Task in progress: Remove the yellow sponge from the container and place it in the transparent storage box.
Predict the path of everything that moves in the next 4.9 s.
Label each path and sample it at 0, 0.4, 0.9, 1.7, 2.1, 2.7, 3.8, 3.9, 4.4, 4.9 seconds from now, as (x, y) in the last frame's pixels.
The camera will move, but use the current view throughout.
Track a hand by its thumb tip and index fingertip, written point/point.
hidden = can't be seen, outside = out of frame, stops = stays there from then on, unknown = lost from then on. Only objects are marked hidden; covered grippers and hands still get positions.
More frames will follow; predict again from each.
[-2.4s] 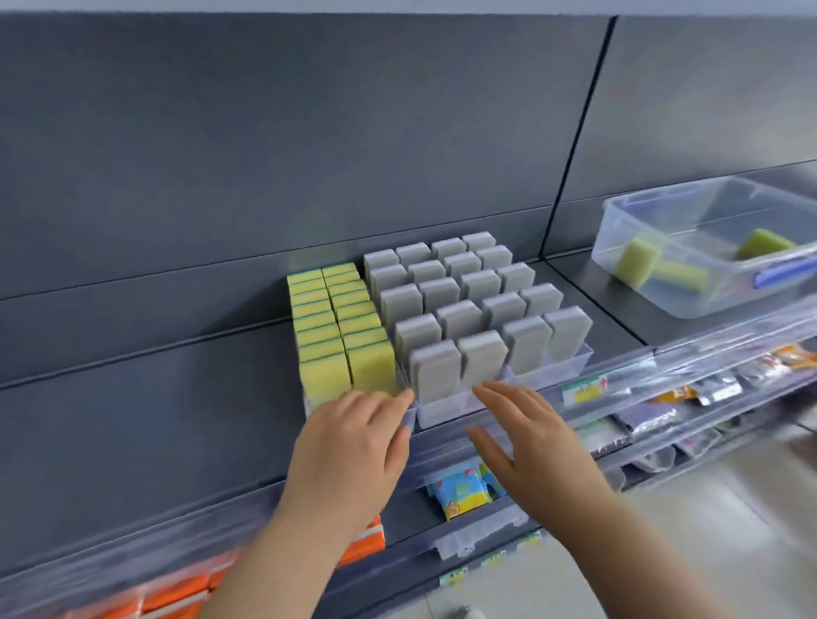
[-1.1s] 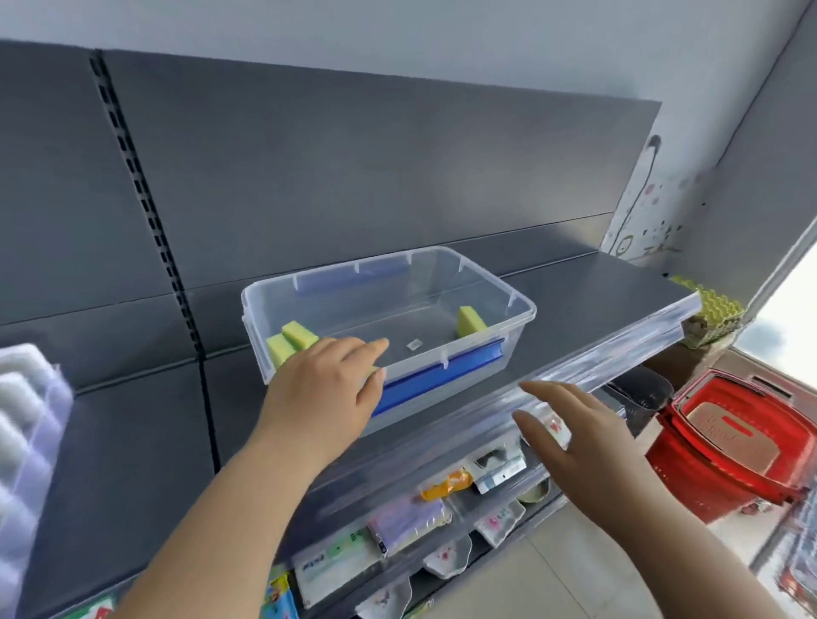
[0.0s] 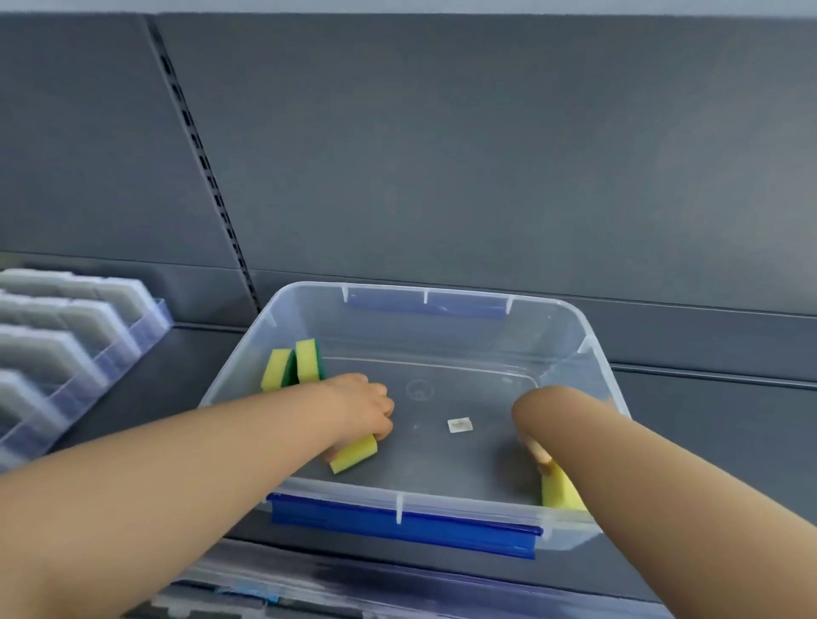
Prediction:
yellow sponge with green pad: (354, 452) (381, 434) (408, 378) (313, 419) outside outside outside outside outside outside
yellow sponge with green pad: (560, 489) (561, 497) (529, 429) (450, 397) outside outside outside outside outside outside
left hand: (339, 449)/(382, 433) (381, 444)/(412, 408) (418, 377)/(437, 349) (324, 424)/(321, 378) outside outside outside outside outside outside
right hand: (531, 448)/(527, 428) (543, 455)/(532, 448) (514, 417)/(507, 372) (459, 408)/(461, 348) (31, 607)/outside outside outside outside outside outside

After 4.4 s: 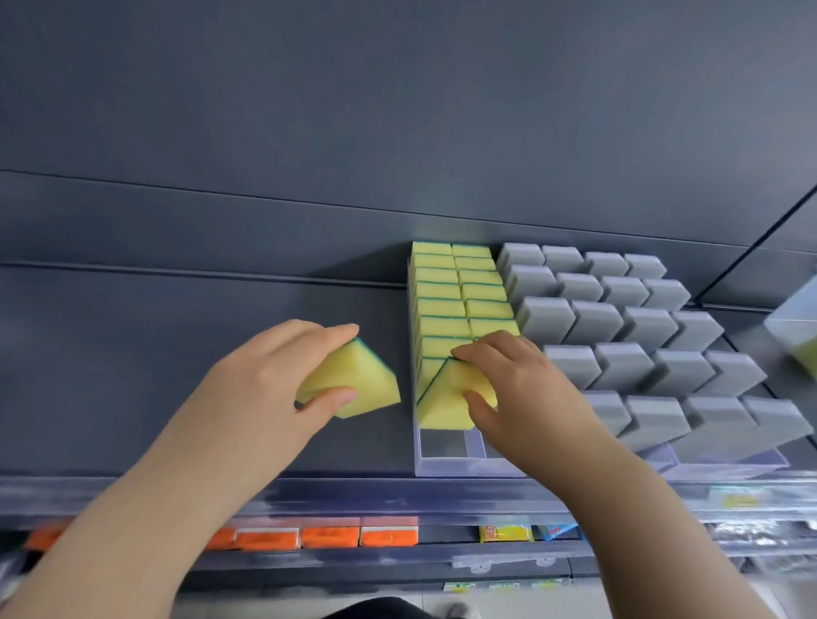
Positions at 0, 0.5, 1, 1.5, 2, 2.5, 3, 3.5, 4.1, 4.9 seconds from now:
yellow sponge with green pad: (351, 379) (363, 390) (434, 414) (466, 426) (458, 442) stops
yellow sponge with green pad: (452, 394) (444, 415) (459, 399) stops
left hand: (356, 392)/(357, 333) (359, 407)/(370, 345) (448, 435)/(450, 378) (468, 438)/(474, 400) (459, 430)/(455, 428) (544, 380)/(540, 354) outside outside outside outside
right hand: (469, 387)/(451, 343) (458, 428)/(446, 395) (497, 403)/(488, 373) (493, 438)/(485, 384) (482, 478)/(472, 420) (593, 396)/(591, 356) outside outside outside outside

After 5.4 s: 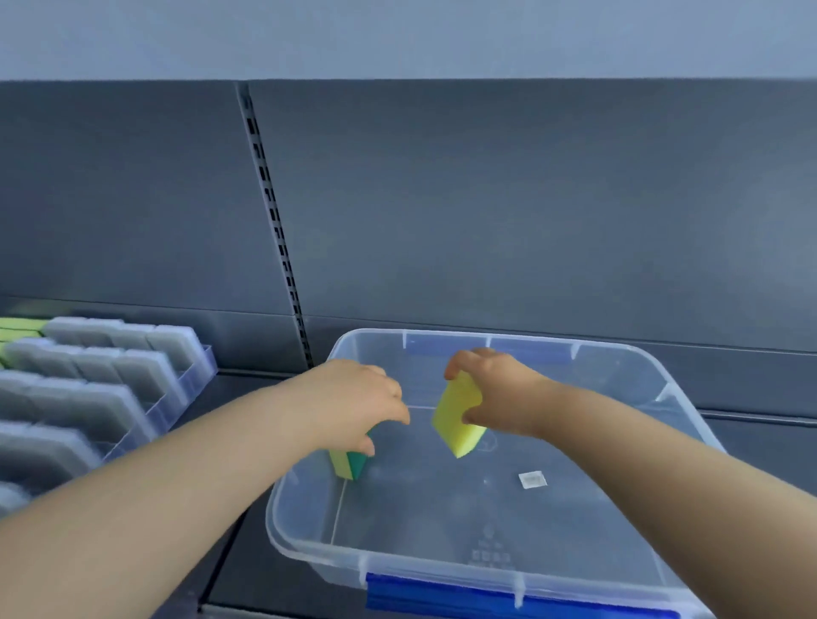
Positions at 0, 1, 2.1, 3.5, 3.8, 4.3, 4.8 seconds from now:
yellow sponge with green pad: (460, 415) (510, 453) outside outside outside outside outside
yellow sponge with green pad: (347, 461) (418, 434) outside outside outside outside outside
left hand: (378, 442)/(413, 409) (415, 421)/(431, 399) outside outside outside outside outside
right hand: (466, 410)/(443, 371) (521, 439)/(492, 392) outside outside outside outside outside

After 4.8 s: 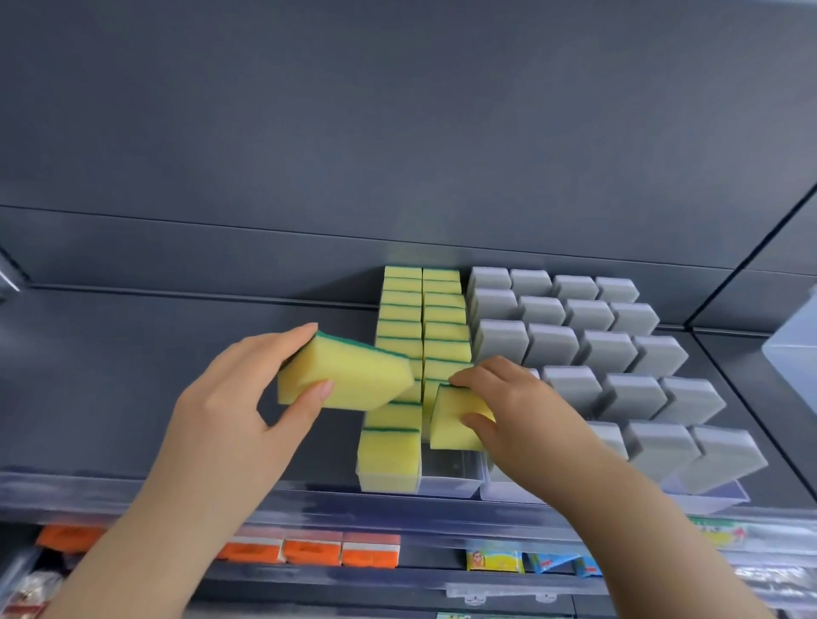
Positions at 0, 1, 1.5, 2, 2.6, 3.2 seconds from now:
yellow sponge with green pad: (460, 416) (479, 409) stops
yellow sponge with green pad: (345, 374) (412, 397) (471, 447) (478, 461) (471, 462) (471, 462)
left hand: (326, 391)/(321, 330) (402, 404)/(404, 344) (464, 479)/(477, 427) (483, 467)/(477, 442) (470, 466)/(466, 438) (457, 444)/(461, 422)
right hand: (456, 400)/(441, 358) (482, 427)/(487, 396) (530, 457)/(525, 427) (515, 464)/(505, 433) (504, 472)/(497, 440) (506, 461)/(498, 432)

